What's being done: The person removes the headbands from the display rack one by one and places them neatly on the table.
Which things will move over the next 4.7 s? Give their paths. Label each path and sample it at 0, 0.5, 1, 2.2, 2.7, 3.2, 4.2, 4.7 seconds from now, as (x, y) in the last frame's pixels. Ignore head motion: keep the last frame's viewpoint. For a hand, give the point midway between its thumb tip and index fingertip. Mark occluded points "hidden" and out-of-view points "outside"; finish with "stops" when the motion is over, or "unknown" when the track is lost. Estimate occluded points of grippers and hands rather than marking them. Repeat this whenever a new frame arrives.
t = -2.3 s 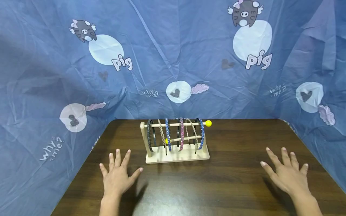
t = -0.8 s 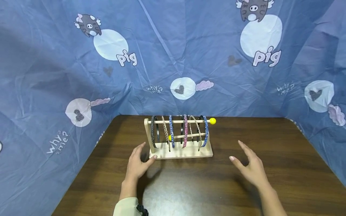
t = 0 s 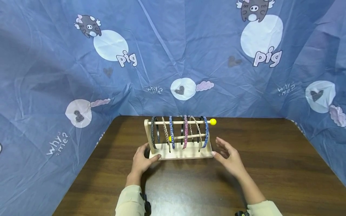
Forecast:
blue rhinestone headband: (207, 130) (207, 130) (206, 130) (208, 124) (208, 121) (208, 117) (224, 119) (231, 124)
right hand: (211, 143) (205, 142) (201, 145) (202, 139) (204, 136) (206, 133) (221, 131) (224, 135)

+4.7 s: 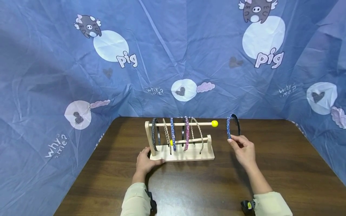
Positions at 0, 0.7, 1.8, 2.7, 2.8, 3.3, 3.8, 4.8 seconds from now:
blue rhinestone headband: (232, 126) (229, 130) (222, 133) stops
right hand: (225, 137) (222, 137) (216, 138) (220, 136) (220, 135) (215, 137) (204, 141) (199, 142)

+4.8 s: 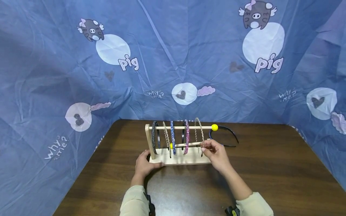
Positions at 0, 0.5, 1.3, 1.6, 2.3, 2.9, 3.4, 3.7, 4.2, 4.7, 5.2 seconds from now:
beige braided headband: (200, 134) (210, 125) (227, 121) (235, 123) (252, 129) (266, 135) (266, 135) (263, 136) (259, 139) (257, 141) (257, 141)
right hand: (199, 146) (207, 139) (221, 132) (228, 133) (240, 136) (247, 140) (248, 141) (247, 142) (245, 143) stops

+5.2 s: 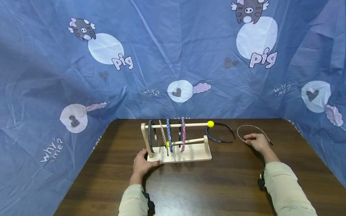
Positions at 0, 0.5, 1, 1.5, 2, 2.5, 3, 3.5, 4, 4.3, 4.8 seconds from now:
pink rhinestone headband: (183, 133) (183, 133) (183, 133) (183, 133) (183, 133) (183, 133) (183, 133) (184, 133) (184, 131) (186, 126) (197, 125)
right hand: (240, 138) (242, 136) (235, 133) (219, 135) (203, 140) (194, 137) (185, 140) (184, 142) (185, 140) (186, 138) (196, 138)

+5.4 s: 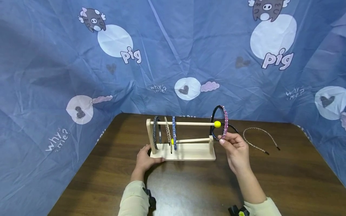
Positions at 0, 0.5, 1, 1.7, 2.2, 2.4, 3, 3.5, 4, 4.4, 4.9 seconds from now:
pink rhinestone headband: (220, 122) (233, 118) (241, 124) (239, 135) (239, 142) (239, 145) (233, 154) (234, 156) stops
right hand: (218, 136) (229, 133) (236, 138) (234, 149) (235, 154) (235, 156) (229, 162) (226, 165) (224, 164) (222, 162) (205, 159)

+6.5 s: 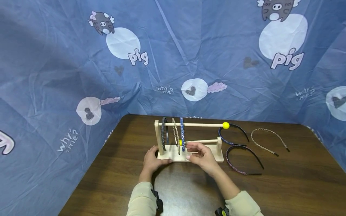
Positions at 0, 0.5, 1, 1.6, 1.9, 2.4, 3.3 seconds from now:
blue rhinestone headband: (183, 134) (183, 134) (183, 132) (191, 126) (197, 124) (207, 122) (228, 119)
right hand: (185, 148) (181, 147) (182, 146) (188, 141) (192, 139) (201, 137) (219, 135)

